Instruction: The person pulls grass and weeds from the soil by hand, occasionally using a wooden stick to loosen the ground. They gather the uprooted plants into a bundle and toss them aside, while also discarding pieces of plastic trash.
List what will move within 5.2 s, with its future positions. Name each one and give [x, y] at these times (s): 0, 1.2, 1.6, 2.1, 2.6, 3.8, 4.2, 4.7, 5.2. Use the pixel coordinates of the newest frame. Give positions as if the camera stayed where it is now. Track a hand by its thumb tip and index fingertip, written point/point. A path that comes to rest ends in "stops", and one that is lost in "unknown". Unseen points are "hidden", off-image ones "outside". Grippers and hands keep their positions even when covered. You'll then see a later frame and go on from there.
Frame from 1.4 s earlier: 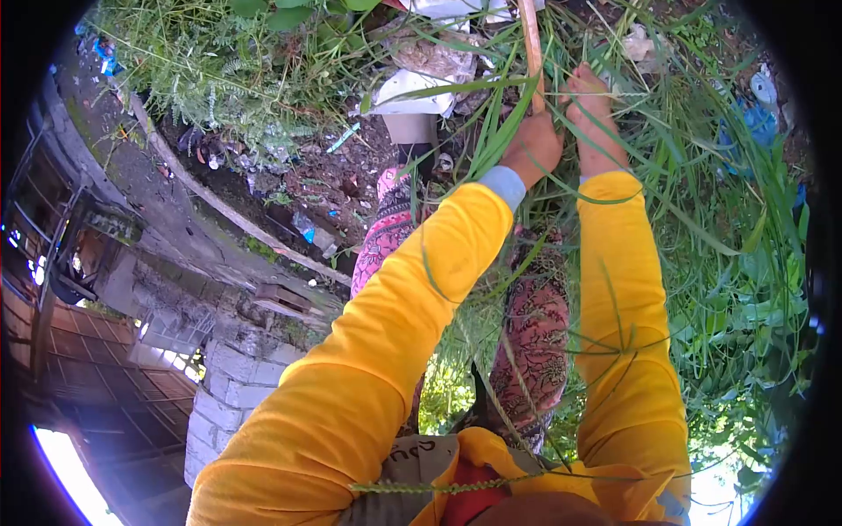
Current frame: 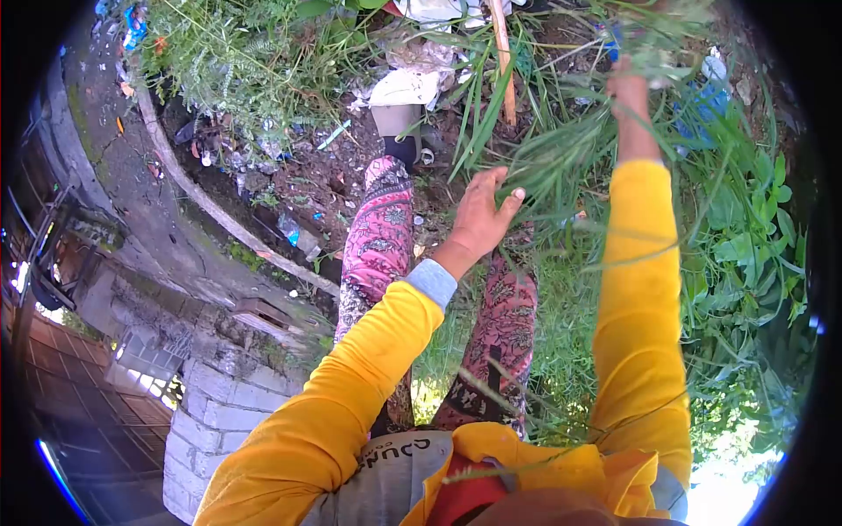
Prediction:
wooden stick: [503, 50] [503, 50] [503, 50] [503, 50] [492, 13] [327, 26] [400, 29] [435, 53] [435, 53]
bunch of long stalky grass: [599, 118] [546, 118] [516, 108] [522, 101] [512, 93] [489, 95] [481, 75] [518, 76] [501, 70]
left hand: [520, 195]/[502, 173] [514, 163]/[506, 151] [504, 100]/[481, 105] [498, 124]/[494, 117] [483, 79]/[481, 77] [300, 80]/[293, 80] [381, 79]/[368, 51] [513, 77]/[494, 80] [504, 82]/[490, 82]
right hand: [622, 57]/[615, 63] [542, 84]/[544, 87] [513, 95]/[507, 95] [533, 38]/[528, 48] [528, 33]/[519, 36] [517, 22]/[508, 29] [482, 18]/[473, 22] [514, 28]/[508, 29] [495, 30]/[492, 33]

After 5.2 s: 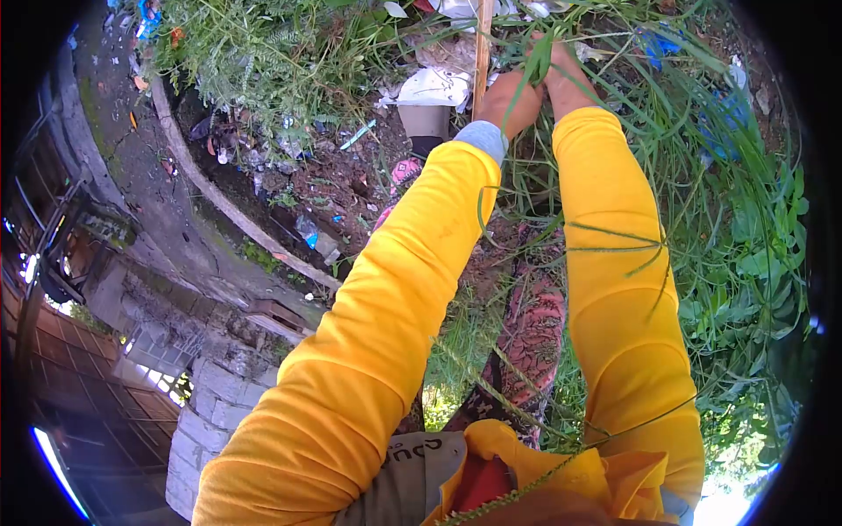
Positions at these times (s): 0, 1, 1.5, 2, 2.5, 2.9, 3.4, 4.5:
bunch of long stalky grass: [539, 72] [529, 150] [555, 135] [552, 136] [561, 144] [575, 130] [559, 126] [561, 112]
left hand: [545, 84]/[530, 84] [529, 195]/[518, 181] [561, 193]/[554, 184] [548, 187]/[536, 172] [507, 227]/[488, 195] [508, 220]/[494, 190] [519, 216]/[503, 187] [536, 228]/[526, 200]
right hand: [532, 31]/[528, 34] [541, 115]/[535, 122] [566, 108]/[559, 114] [561, 76]/[552, 84] [568, 91]/[568, 96] [592, 79]/[594, 81] [580, 53]/[572, 61] [606, 76]/[604, 71]

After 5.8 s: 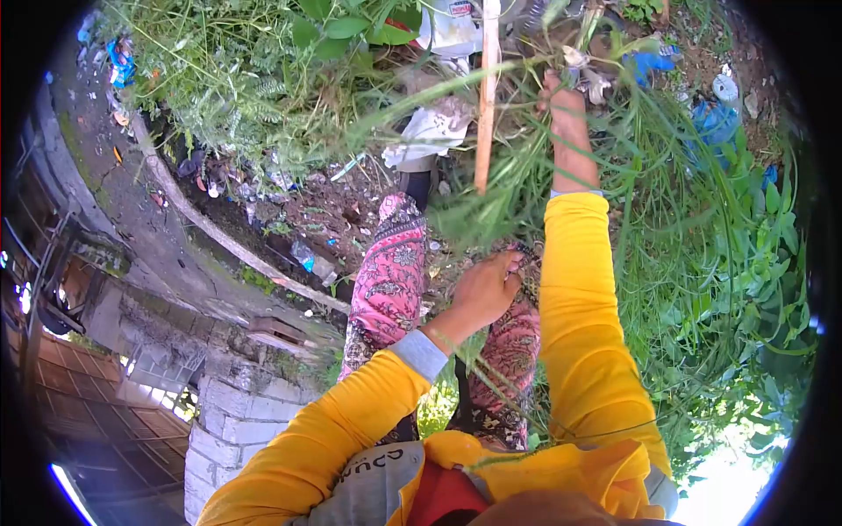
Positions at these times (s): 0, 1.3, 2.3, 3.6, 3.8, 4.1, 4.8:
bunch of long stalky grass: [537, 138] [568, 142] [585, 143] [578, 144] [579, 146] [588, 151] [588, 140]
left hand: [513, 273]/[516, 256] [525, 280]/[524, 267] [529, 279]/[530, 273] [535, 287]/[534, 282] [534, 287]/[532, 280] [533, 288]/[531, 282] [525, 283]/[528, 273]
right hand: [557, 70]/[557, 70] [588, 77]/[590, 75] [616, 59]/[611, 65] [592, 93]/[600, 105] [595, 100]/[602, 109] [599, 79]/[598, 81] [631, 112]/[631, 107]

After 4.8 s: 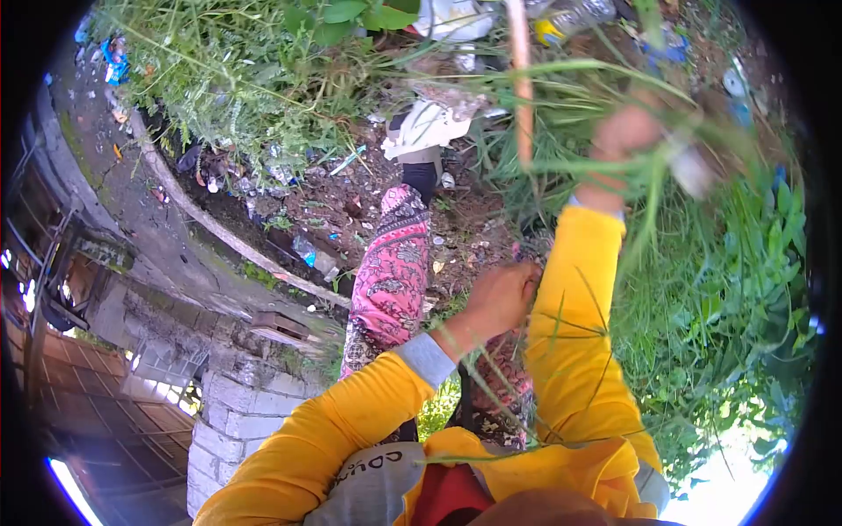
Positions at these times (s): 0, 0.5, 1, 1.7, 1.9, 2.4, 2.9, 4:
bunch of long stalky grass: [599, 131] [637, 143] [561, 159] [662, 333] hidden hidden hidden hidden
grass clump with soil-covered roots: hidden hidden hidden [650, 153] [650, 153] [650, 153] [656, 126] [596, 146]
left hand: [531, 283]/[534, 272] [527, 299]/[524, 295] [532, 297]/[526, 292] [528, 333]/[505, 335] [519, 324]/[501, 319] [518, 319]/[508, 313] [522, 318]/[514, 311] [629, 174]/[611, 179]
right hand: [644, 103]/[644, 98] [704, 104]/[696, 103] [573, 108]/[581, 107] [689, 372]/[694, 365] [665, 491]/[669, 492] [544, 227]/[550, 196] [657, 119]/[671, 101] [641, 113]/[633, 115]

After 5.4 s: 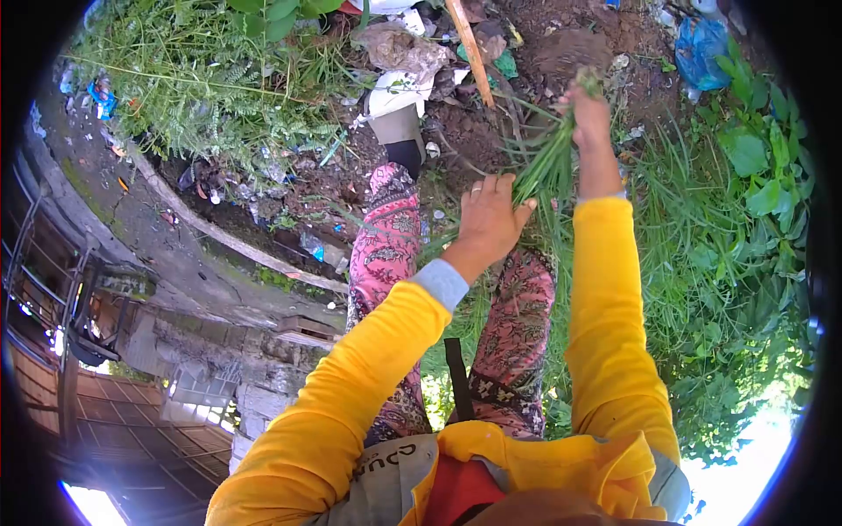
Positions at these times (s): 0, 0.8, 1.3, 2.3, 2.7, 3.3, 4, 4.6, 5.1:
grass clump with soil-covered roots: [559, 145] [619, 104] [598, 124] [597, 140] [600, 130] [601, 129] [600, 133] [609, 149] [621, 198]
left hand: [527, 202]/[510, 179] [547, 207]/[537, 180] [555, 202]/[542, 184] [558, 214]/[546, 196] [555, 206]/[546, 191] [559, 201]/[549, 187] [564, 205]/[555, 190] [569, 210]/[560, 196] [624, 199]/[617, 187]
right hand: [572, 82]/[571, 82] [665, 57]/[652, 59] [607, 56]/[617, 66] [606, 69]/[613, 84] [602, 63]/[612, 74] [612, 56]/[618, 71] [601, 69]/[608, 78] [616, 108]/[618, 110] [646, 172]/[650, 172]

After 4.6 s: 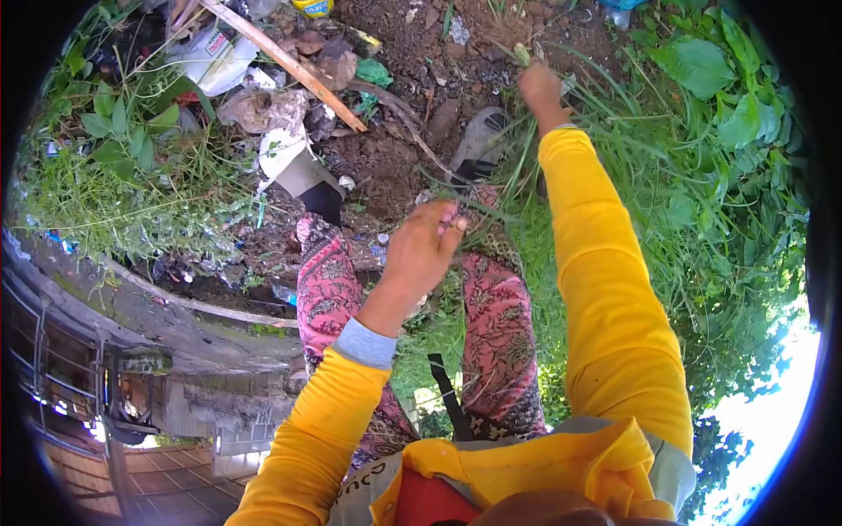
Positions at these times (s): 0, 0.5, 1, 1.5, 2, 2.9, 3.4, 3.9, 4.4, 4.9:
grass clump with soil-covered roots: [546, 112] [586, 156] [573, 146] [573, 145] [569, 174] [554, 176] [628, 203] [496, 121] [498, 112] [528, 98]
left hand: [458, 229]/[449, 213] [557, 175]/[546, 162] [579, 164]/[557, 145] [573, 159]/[563, 156] [558, 191]/[552, 189] [546, 208]/[537, 202] [499, 242]/[493, 211] [466, 257]/[453, 242] [453, 264]/[445, 243] [447, 264]/[440, 244]
right hand: [526, 67]/[532, 69] [595, 124]/[602, 122] [581, 107]/[575, 108] [588, 108]/[583, 110] [582, 132]/[577, 135] [565, 130]/[554, 134] [666, 166]/[655, 184] [504, 71]/[508, 73] [506, 47]/[508, 55] [567, 45]/[564, 55]

